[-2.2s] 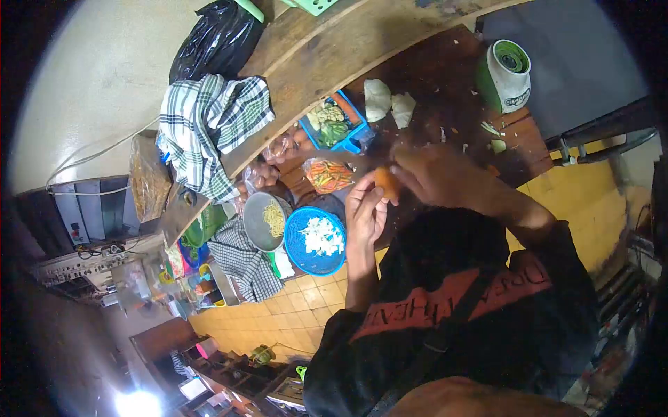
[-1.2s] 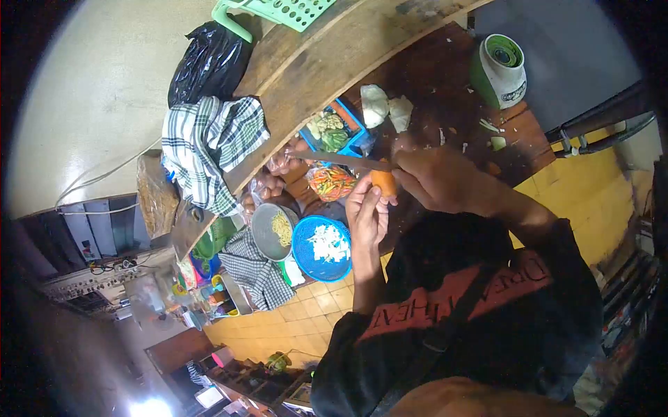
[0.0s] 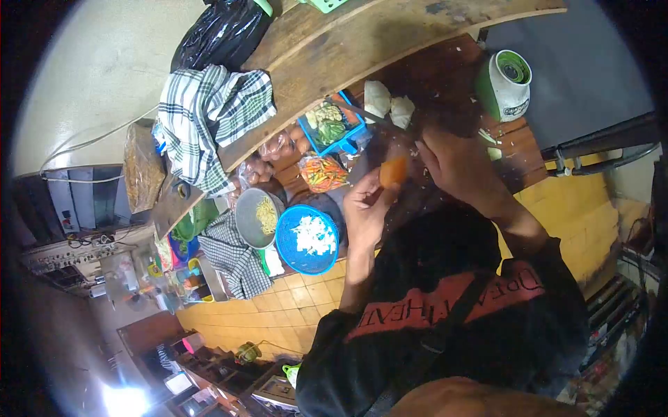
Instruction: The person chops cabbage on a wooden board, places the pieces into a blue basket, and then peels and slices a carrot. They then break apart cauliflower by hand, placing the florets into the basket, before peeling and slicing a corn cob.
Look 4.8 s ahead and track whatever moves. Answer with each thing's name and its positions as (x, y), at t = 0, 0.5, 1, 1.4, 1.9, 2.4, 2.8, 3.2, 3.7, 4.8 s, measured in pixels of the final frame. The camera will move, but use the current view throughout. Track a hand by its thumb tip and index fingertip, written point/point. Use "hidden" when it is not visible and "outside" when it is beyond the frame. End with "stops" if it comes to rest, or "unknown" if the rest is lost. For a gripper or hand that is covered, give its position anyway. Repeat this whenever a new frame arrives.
kitchen knife: (380, 121) (374, 131) (361, 167) (360, 162) (359, 152) (360, 141) (370, 134) (366, 155) (355, 151) (359, 152)
carrot piece: (392, 172) (393, 168) (392, 169) (389, 169) (384, 176) (383, 176) (377, 175) (374, 175) stops
left hand: (396, 182)/(390, 165) (393, 182)/(385, 171) (390, 183)/(384, 168) (390, 181)/(385, 171) (389, 183)/(381, 171) (389, 181)/(380, 170) (384, 182)/(372, 173) (382, 179)/(374, 171) (370, 181)/(365, 168) (371, 183)/(368, 172)
right hand: (422, 146)/(431, 143) (418, 156)/(425, 152) (408, 180)/(415, 174) (407, 181)/(411, 174) (405, 173)/(410, 166) (407, 168)/(414, 164) (414, 158)/(419, 153) (404, 177)/(404, 166) (401, 174)/(413, 172) (403, 172)/(414, 169)

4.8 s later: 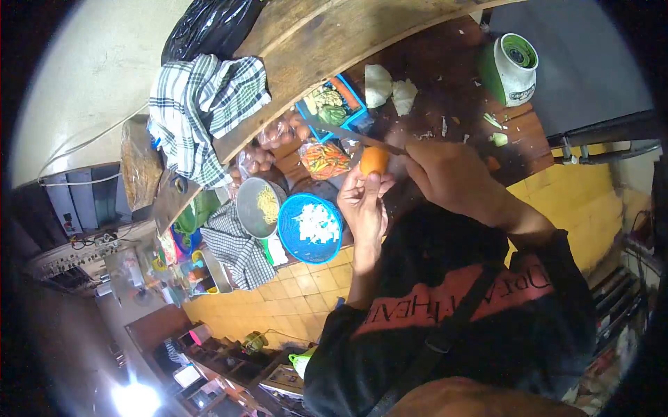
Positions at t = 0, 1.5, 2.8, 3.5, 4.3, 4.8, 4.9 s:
kitchen knife: (360, 139) (414, 154) (474, 155) (450, 162) (430, 169) stops
carrot piece: (374, 162) (415, 174) (412, 170) (411, 171) (418, 172) stops
left hand: (373, 171)/(371, 159) (424, 176)/(417, 163) (415, 170)/(404, 161) (443, 202)/(437, 199) (412, 171)/(411, 163) stops
right hand: (408, 159)/(419, 156) (461, 170)/(469, 168) (476, 184)/(478, 185) (462, 178)/(462, 161) (442, 186)/(439, 172) stops

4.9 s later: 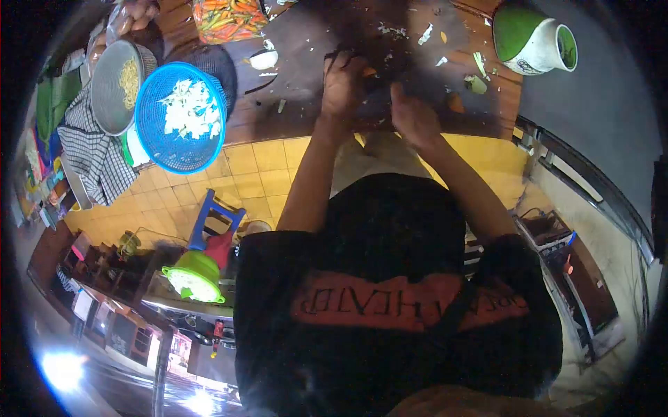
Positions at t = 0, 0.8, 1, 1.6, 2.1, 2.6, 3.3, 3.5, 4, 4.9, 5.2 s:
kitchen knife: (385, 75) (381, 70) (379, 72) (376, 68) (377, 71) (375, 68) (372, 71) (375, 74) (371, 71) (373, 73) (366, 71)
right hand: (398, 102)/(398, 88) (390, 90)/(391, 79) (392, 89)/(392, 78) (389, 89)/(388, 75) (389, 88)/(390, 78) (387, 89)/(388, 80) (385, 86)/(386, 73) (388, 90)/(387, 74) (383, 88)/(385, 80) (386, 93)/(388, 85) (378, 93)/(379, 84)

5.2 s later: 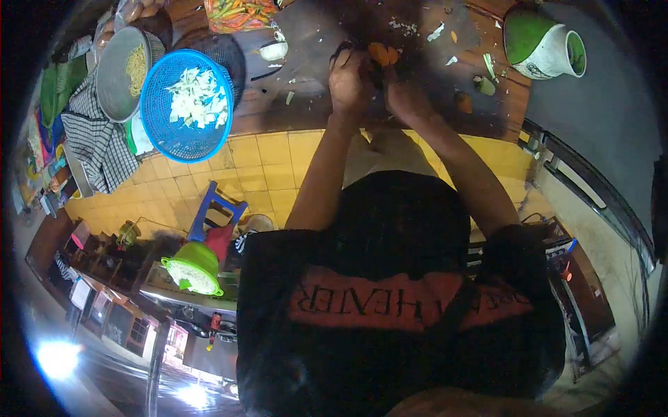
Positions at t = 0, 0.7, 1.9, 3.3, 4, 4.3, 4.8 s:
kitchen knife: (376, 67) (376, 69) (373, 69) (374, 70) (367, 52) (424, 46) (459, 64)
left hand: (366, 64)/(369, 58) (366, 62)/(365, 57) (362, 61)/(362, 57) (366, 64)/(367, 55) (316, 71)/(306, 62) (392, 63)/(391, 40) (375, 51)/(385, 33)
right hand: (388, 89)/(389, 80) (388, 84)/(388, 75) (386, 84)/(385, 69) (382, 81)/(379, 60) (396, 81)/(397, 70) (432, 76)/(436, 63) (457, 95)/(459, 92)

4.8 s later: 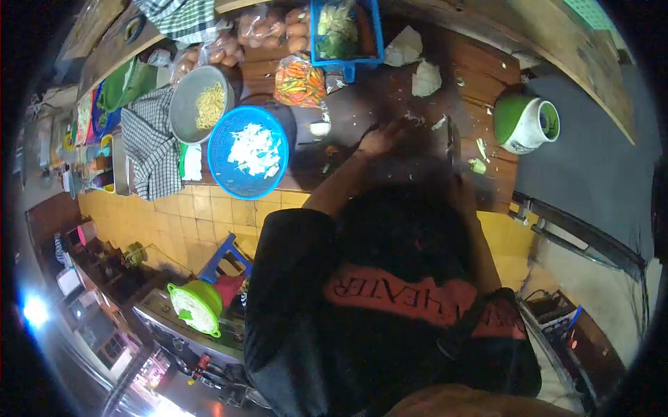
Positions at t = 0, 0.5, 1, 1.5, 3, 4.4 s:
kitchen knife: (454, 148) (430, 149) (441, 156) (442, 150) (437, 197) (441, 100)
bunch of carrot slices: (402, 132) (256, 139) (259, 153) stops
cauliflower head: (337, 21) (337, 21) (337, 21) (337, 21) hidden (373, 141)
left hand: (393, 139)/(402, 125) (253, 131)/(251, 126) (350, 131)/(345, 126) (389, 147)/(393, 136) (358, 30)/(356, 20) (389, 146)/(389, 127)
right hand: (451, 173)/(454, 171) (430, 160)/(436, 151) (436, 170)/(444, 163) (439, 170)/(445, 168) (422, 214)/(440, 209) (415, 146)/(433, 114)

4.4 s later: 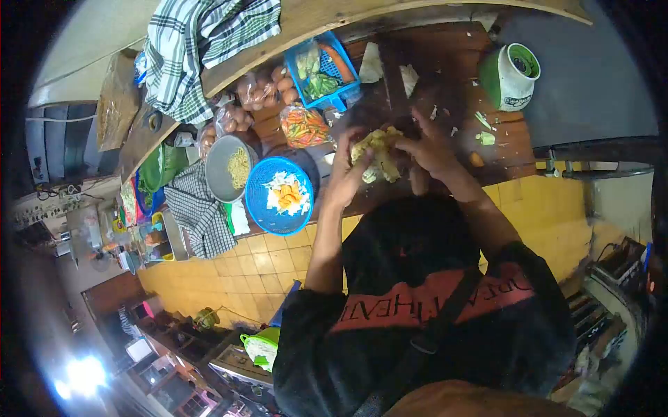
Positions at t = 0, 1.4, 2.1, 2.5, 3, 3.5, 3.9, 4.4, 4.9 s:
kitchen knife: (397, 92) (412, 101) (401, 96) (397, 98) (388, 87) (389, 90) (388, 101) (387, 95) (384, 103)
cauliflower head: (377, 152) (356, 145) (377, 146) (348, 145) (375, 143) (371, 140) (345, 147) (372, 147) (361, 144)
cauliflower floret: hidden hidden hidden (392, 119) (387, 120) (383, 122) stops
cauliflower floret: hidden hidden hidden hidden hidden hidden (396, 126) (409, 115) (409, 115)
left hand: (371, 147)/(367, 133) (347, 132)/(348, 121) (372, 135)/(368, 125) (338, 130)/(339, 117) (365, 127)/(367, 116) (354, 128)/(357, 127) (324, 133)/(333, 125) (367, 132)/(368, 123) (356, 134)/(357, 124)
right hand: (391, 138)/(398, 106) (408, 126)/(419, 109) (391, 130)/(397, 120) (392, 126)/(404, 112) (382, 129)/(391, 112) (380, 131)/(387, 117) (391, 129)/(401, 114) (377, 133)/(384, 115) (380, 142)/(385, 124)

